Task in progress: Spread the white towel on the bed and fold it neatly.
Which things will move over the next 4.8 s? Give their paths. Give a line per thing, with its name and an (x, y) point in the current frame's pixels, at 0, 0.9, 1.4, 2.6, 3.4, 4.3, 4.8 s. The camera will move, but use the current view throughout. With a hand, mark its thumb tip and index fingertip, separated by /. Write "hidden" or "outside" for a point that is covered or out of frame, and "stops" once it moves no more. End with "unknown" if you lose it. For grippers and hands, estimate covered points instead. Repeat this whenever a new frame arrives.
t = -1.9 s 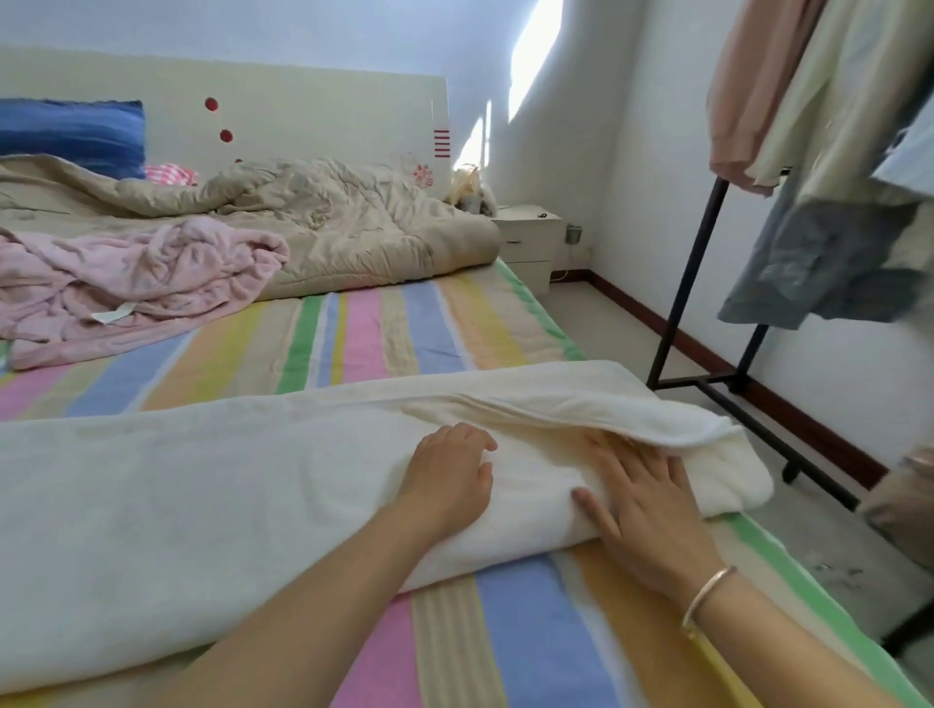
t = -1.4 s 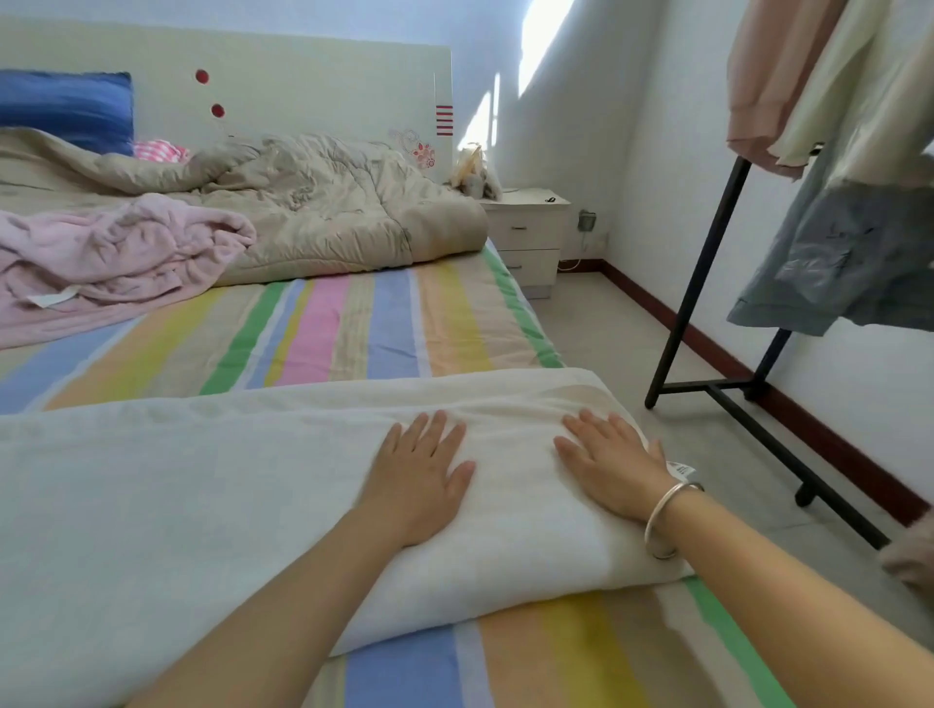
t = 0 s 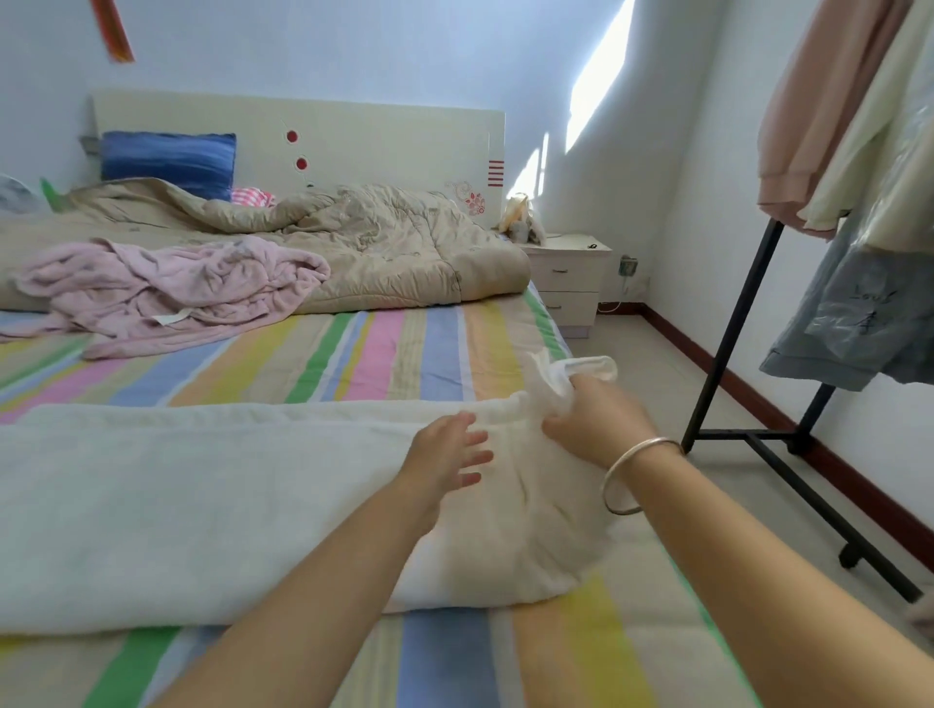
white towel: (277, 504) (122, 501) (143, 504) (132, 507) (310, 476) (325, 478) (286, 459)
left hand: (468, 416)/(482, 420) (257, 443)/(251, 416) (233, 459)/(231, 449) outside (428, 496)/(431, 452) (231, 429)/(222, 428) (179, 433)/(214, 444)
right hand: (547, 416)/(564, 400) (207, 467)/(206, 455) (290, 479)/(322, 440) (186, 515)/(223, 461) (480, 413)/(419, 440) (358, 390)/(412, 397) (249, 288)/(266, 307)

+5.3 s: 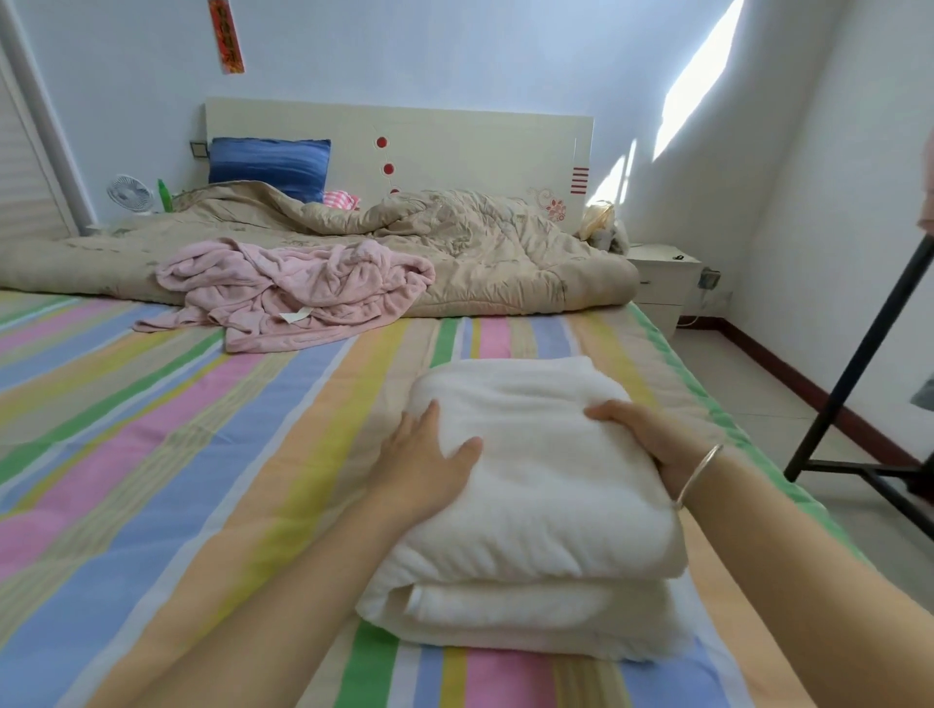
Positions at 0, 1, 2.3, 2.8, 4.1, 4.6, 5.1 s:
white towel: (528, 504) (536, 512) (455, 694) (455, 694) hidden hidden hidden
left hand: (478, 433)/(432, 398) (520, 479)/(523, 456) (339, 449)/(326, 395) (439, 538)/(408, 479) outside unknown
right hand: (580, 417)/(574, 428) (595, 469)/(605, 478) (502, 561)/(471, 590) (519, 527)/(549, 483) outside unknown

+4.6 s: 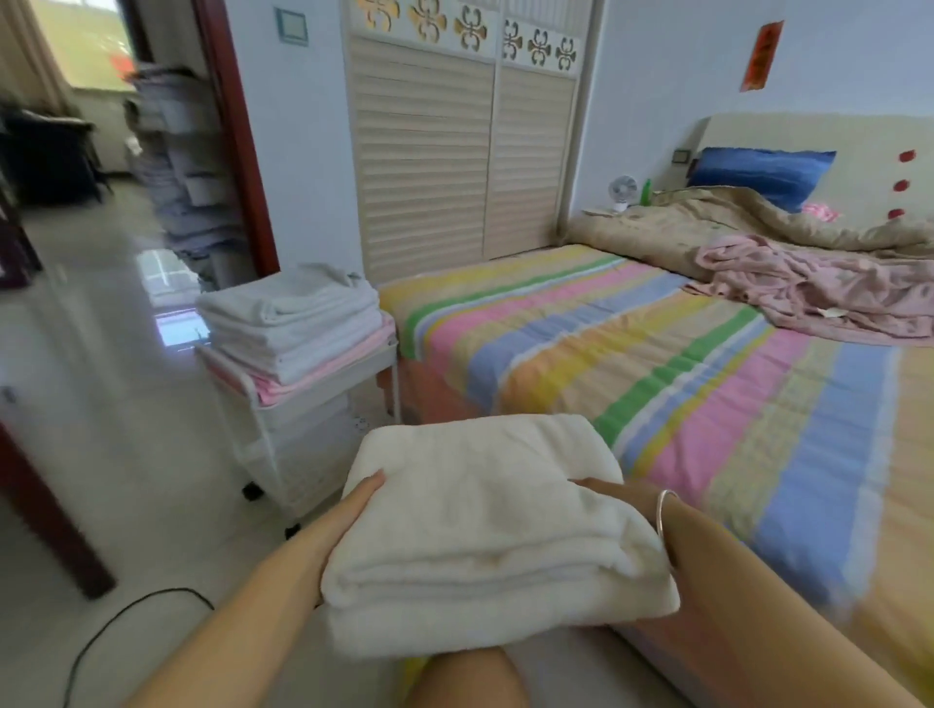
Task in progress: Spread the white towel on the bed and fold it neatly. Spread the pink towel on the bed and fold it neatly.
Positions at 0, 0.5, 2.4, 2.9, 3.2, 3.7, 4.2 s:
white towel: (557, 466) (374, 452) (321, 443) stops

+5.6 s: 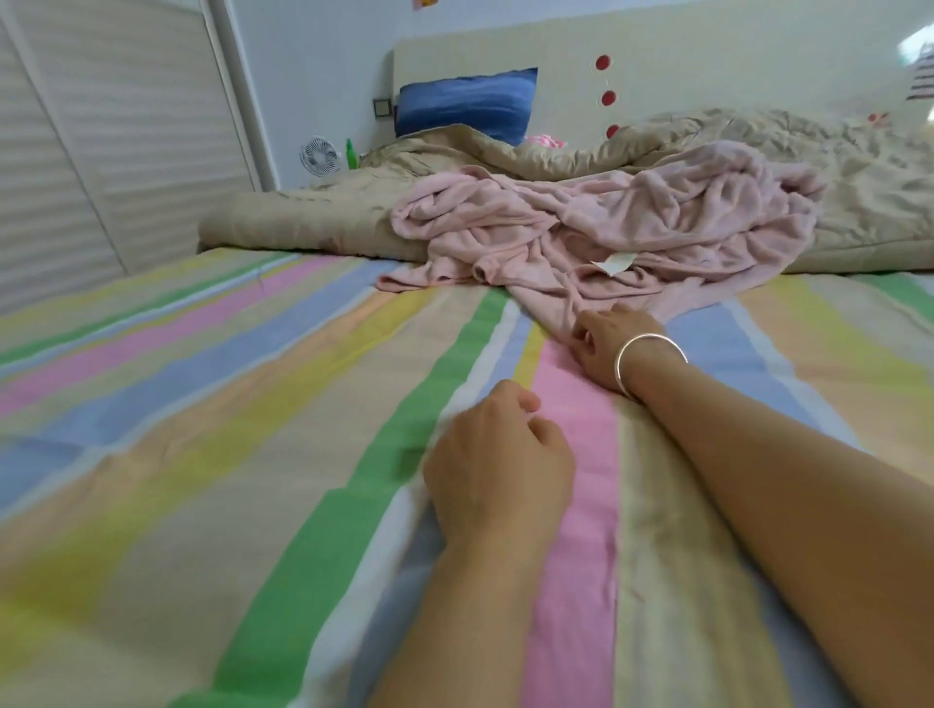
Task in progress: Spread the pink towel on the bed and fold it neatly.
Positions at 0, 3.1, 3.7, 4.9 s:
right hand: (574, 338)/(579, 320) outside unknown

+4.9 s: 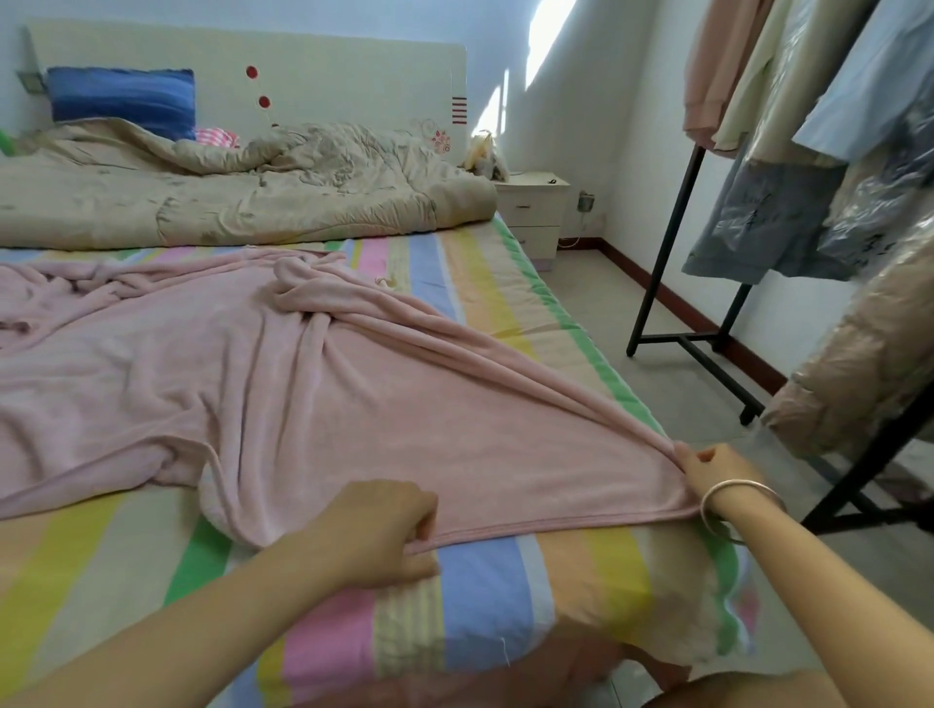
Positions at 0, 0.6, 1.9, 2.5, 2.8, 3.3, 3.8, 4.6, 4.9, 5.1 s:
pink towel: (277, 387) (270, 395) (275, 417) (298, 365) (284, 352) (329, 349) (346, 347) (346, 332) (381, 324) (394, 304)
left hand: (432, 547)/(423, 521) (277, 565)/(258, 549) (352, 478)/(349, 476) (383, 333)/(381, 320) (369, 339)/(375, 331) (449, 309)/(444, 309) (435, 311)/(431, 306) (402, 287)/(402, 281) (381, 253)/(380, 258) (388, 233)/(383, 237)
right hand: (675, 443)/(694, 477) (704, 460)/(707, 484) (607, 465)/(617, 451) (487, 333)/(490, 331) (432, 311)/(442, 331) (559, 303)/(569, 306) (542, 286)/(542, 280) (483, 289)/(476, 292) (494, 257)/(497, 265) (510, 239)/(518, 243)

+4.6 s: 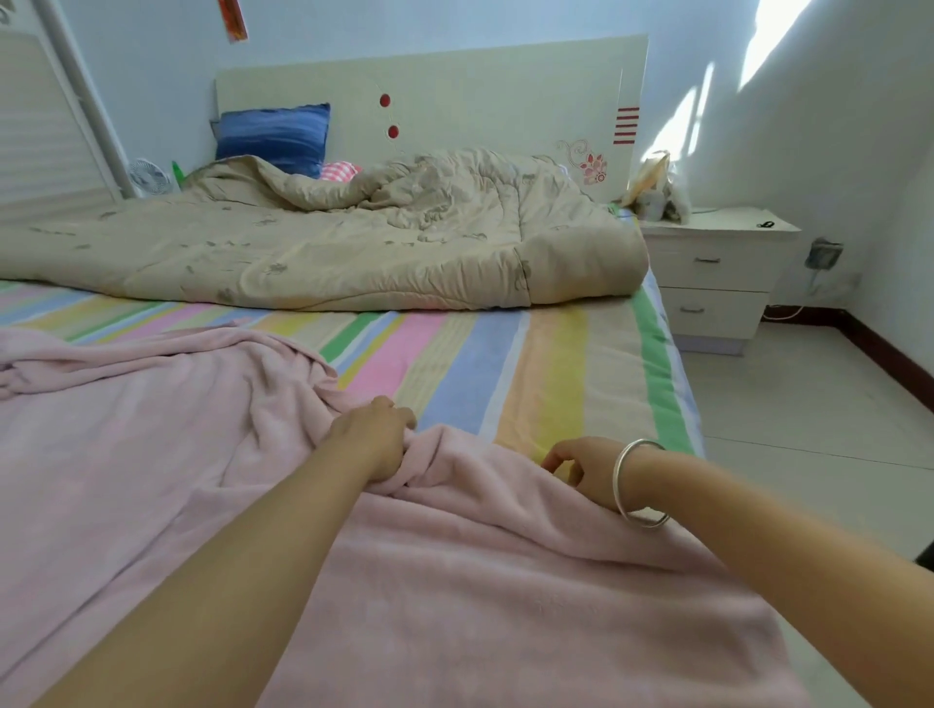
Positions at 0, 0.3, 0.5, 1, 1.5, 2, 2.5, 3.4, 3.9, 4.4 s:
pink towel: (263, 518) (332, 512) (380, 463) (451, 450) (442, 451) (444, 442) (447, 438) (465, 461) (465, 461) outside
left hand: (398, 436)/(413, 414) (366, 369)/(369, 375) (396, 327)/(394, 331) (464, 344)/(459, 328) (458, 352)/(455, 333) (452, 327)/(456, 318) (438, 303)/(437, 302) (501, 375)/(508, 368) outside/(662, 696) unknown
right hand: (554, 484)/(542, 476) (599, 404)/(607, 420) (654, 354)/(671, 362) (646, 349)/(664, 355) (653, 339)/(665, 336) (665, 340)/(671, 336) (653, 333)/(662, 338) (611, 366)/(603, 350) outside/(672, 629) unknown

